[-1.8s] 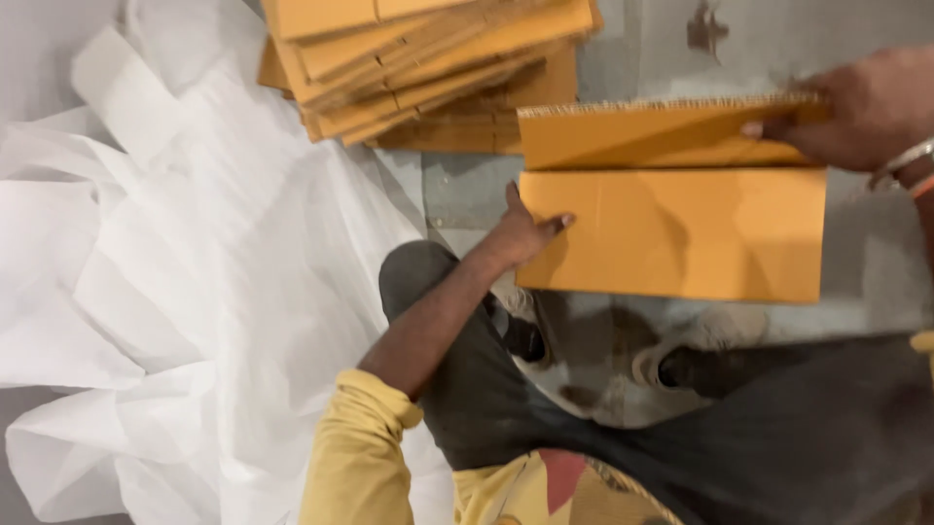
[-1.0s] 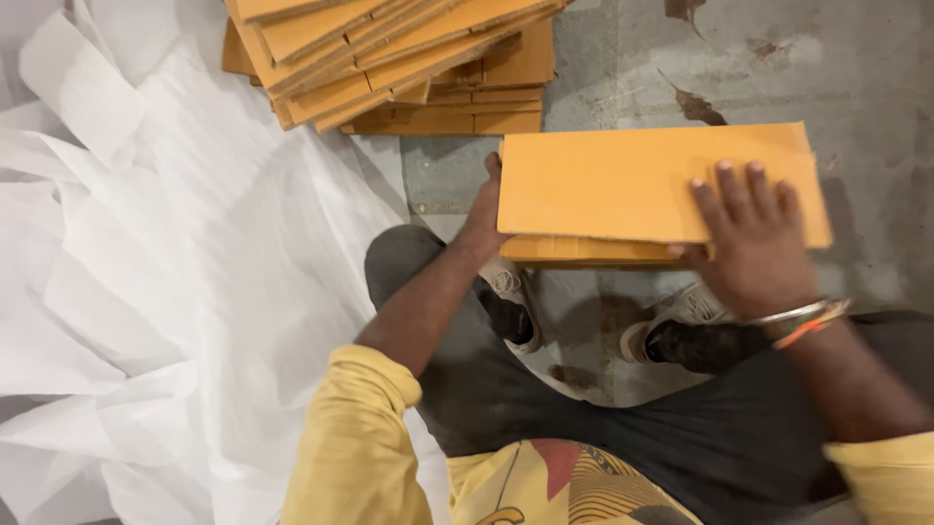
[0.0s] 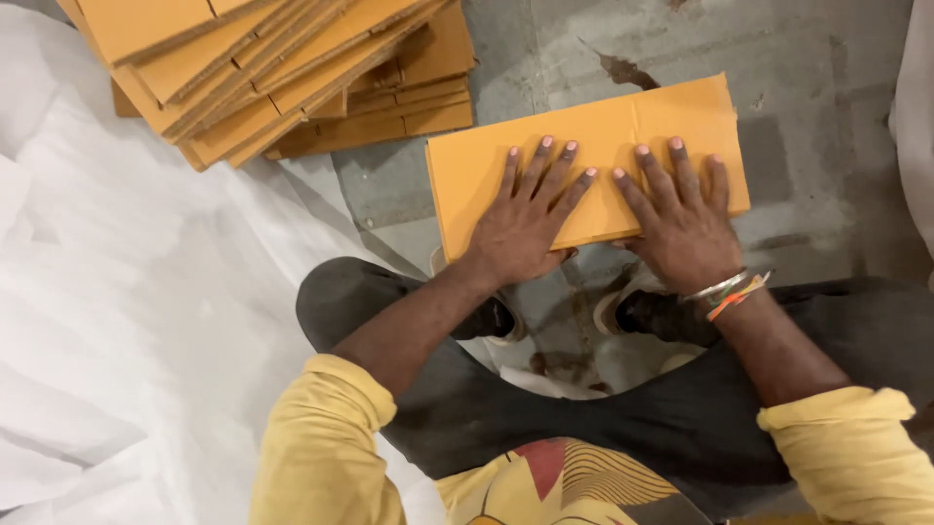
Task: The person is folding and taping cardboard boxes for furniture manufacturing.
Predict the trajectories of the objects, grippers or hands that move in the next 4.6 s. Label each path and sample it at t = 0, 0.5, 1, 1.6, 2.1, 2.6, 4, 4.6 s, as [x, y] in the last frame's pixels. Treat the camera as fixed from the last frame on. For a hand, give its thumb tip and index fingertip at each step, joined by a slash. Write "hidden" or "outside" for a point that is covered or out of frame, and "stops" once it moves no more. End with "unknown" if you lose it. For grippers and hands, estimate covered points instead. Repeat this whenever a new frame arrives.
orange cardboard box: [587, 172] [593, 162] [582, 164] [591, 166] [615, 177] [601, 180] [611, 159] [616, 171]
roll of clear packing tape: hidden hidden hidden [696, 380] hidden hidden [625, 184] [628, 192]
left hand: [575, 255]/[591, 174] [581, 249]/[593, 166] [579, 247]/[579, 163] [570, 253]/[579, 171] [591, 263]/[598, 184] [590, 262]/[590, 178] [564, 58]/[561, 68] [576, 107]/[559, 110]
right hand: [621, 248]/[618, 173] [645, 155]/[702, 81] unknown

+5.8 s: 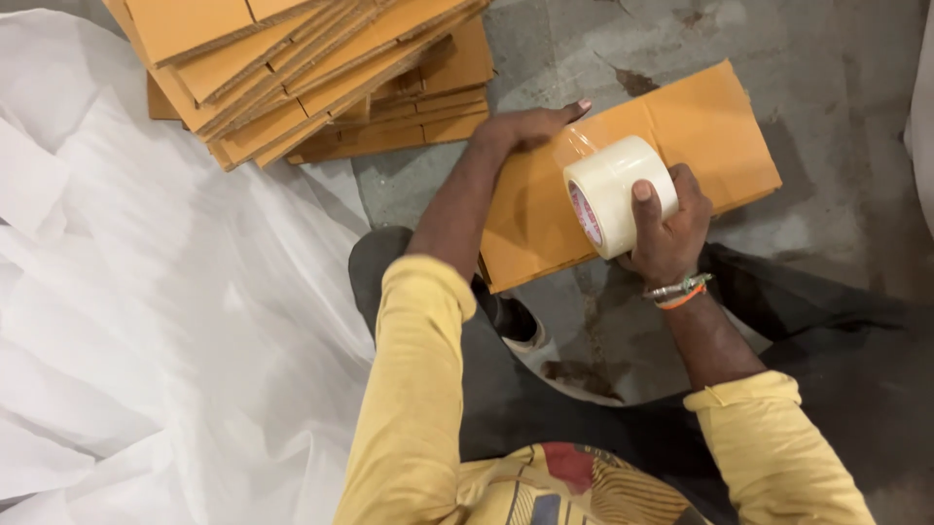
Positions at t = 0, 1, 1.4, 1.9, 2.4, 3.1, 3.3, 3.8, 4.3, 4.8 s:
orange cardboard box: [628, 175] [641, 165] [624, 152] [629, 146] [633, 149] [656, 141] stops
roll of clear packing tape: [620, 197] [620, 153] [615, 168] [626, 265] [621, 253] [614, 273] [612, 278] [607, 285] [640, 315] [611, 348]
left hand: [593, 104]/[580, 138] [556, 199]/[550, 127] [574, 240]/[549, 133] [580, 232]/[546, 128] [575, 236]/[549, 124] [693, 266]/[672, 251] [673, 258]/[660, 248] [636, 244]/[629, 240] [619, 235]/[616, 233] [623, 232]/[669, 209]
right hand: [638, 183]/[652, 194] [634, 137]/[644, 157] [634, 160]/[627, 164] [637, 237]/[636, 251] [634, 243]/[635, 258] [634, 237]/[646, 224] [653, 250]/[639, 236] [621, 249]/[636, 241] [589, 297]/[592, 301] [614, 315]/[605, 311]

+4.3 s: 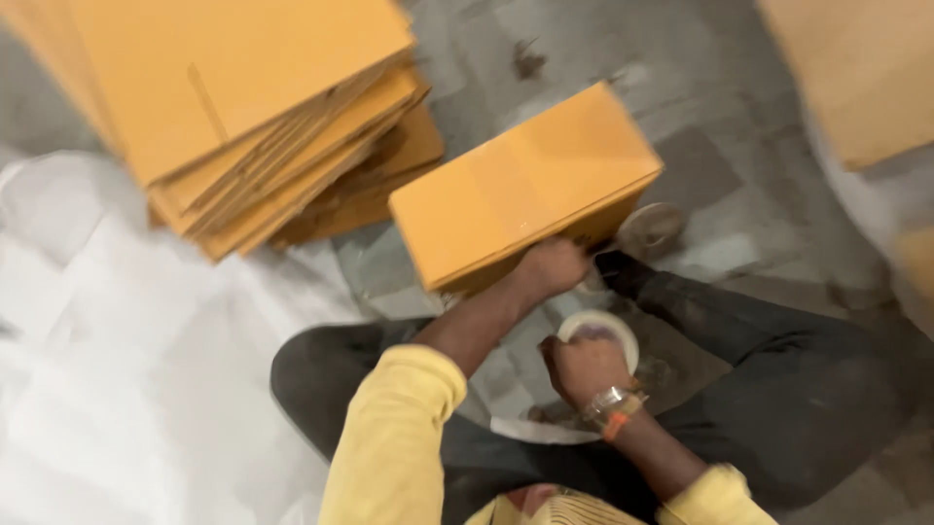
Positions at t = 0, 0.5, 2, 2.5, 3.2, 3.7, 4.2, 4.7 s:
orange cardboard box: [525, 193] [525, 193] [516, 174] [531, 180] [544, 218] [644, 156] [662, 145] [662, 145]
roll of clear packing tape: [598, 344] [576, 380] [537, 263] [528, 299] [591, 290] [644, 283] [581, 291] [520, 281]
left hand: [571, 274]/[568, 272] [567, 270]/[602, 244] [529, 153]/[494, 119] [524, 149]/[501, 128] [572, 286]/[543, 230] [662, 295]/[672, 247] [579, 291]/[569, 261] [439, 267]/[427, 254]
right hand: [549, 335]/[554, 339] [573, 348]/[566, 346] [568, 251]/[570, 239] [555, 279]/[551, 274] [565, 269]/[543, 248] [631, 235]/[623, 217] [604, 283]/[606, 266] [513, 289]/[513, 270]

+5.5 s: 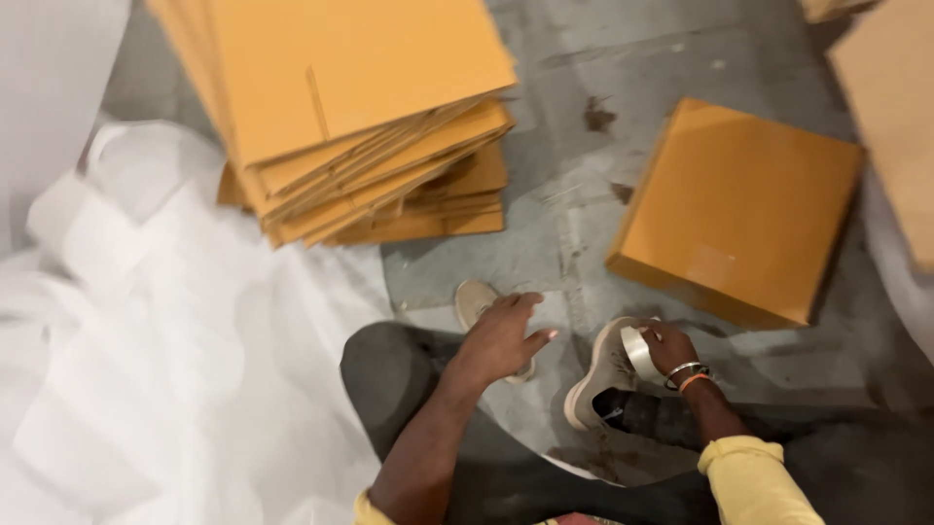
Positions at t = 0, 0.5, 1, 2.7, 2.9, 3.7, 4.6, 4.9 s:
roll of clear packing tape: [642, 353] [754, 256] [769, 278] stops
orange cardboard box: [358, 66] [358, 66] [353, 89] hidden [551, 317] [545, 443] outside outside
left hand: [552, 335]/[537, 298] [530, 330]/[513, 291] [423, 137]/[394, 87] unknown
right hand: [645, 329]/[640, 323] [716, 255]/[726, 227] [671, 311]/[687, 282] [880, 323]/[891, 303] [762, 302]/[785, 291] [584, 305]/[604, 250] [550, 408]/[603, 394] [708, 487]/[779, 482]

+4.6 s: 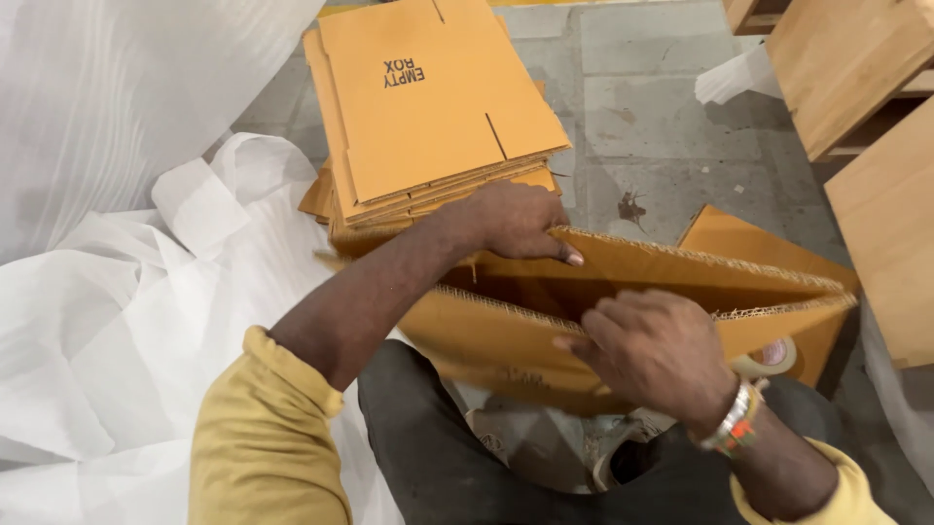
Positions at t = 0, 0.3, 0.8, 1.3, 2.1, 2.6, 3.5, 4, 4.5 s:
orange cardboard box: [584, 314] [599, 320] [604, 342] [616, 330] [610, 345] [608, 359] [638, 347] [623, 344] [616, 336]
left hand: [576, 266]/[545, 245] [548, 247]/[514, 228] [548, 248]/[526, 227] [565, 247]/[547, 228] [572, 247]/[552, 217] [453, 138]/[463, 158] [561, 354]/[587, 333] [568, 364]/[598, 335] [573, 312]/[585, 297]
right hand: [564, 344]/[607, 341] [682, 437]/[739, 438] [741, 474]/[758, 476] [747, 451]/[747, 428] [573, 400]/[598, 396] [563, 397]/[579, 386] [574, 404]/[575, 401] [591, 382]/[593, 378] [664, 463]/[666, 412]

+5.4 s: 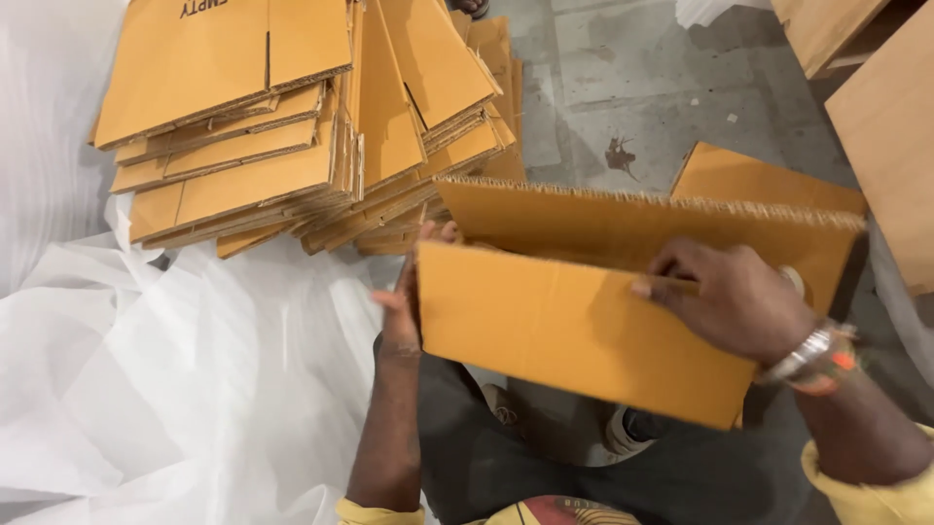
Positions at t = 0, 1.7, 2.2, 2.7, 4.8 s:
orange cardboard box: [598, 299] [577, 288] [588, 303] [588, 294] [582, 303]
left hand: [371, 297]/[429, 228] [462, 282]/[457, 261] [468, 286]/[459, 267] [469, 289]/[456, 263] [479, 268]/[472, 263]
right hand: [633, 299]/[656, 283] [856, 246]/[862, 222] [745, 266]/[715, 242] [696, 266]/[706, 245] [635, 252]/[641, 200]

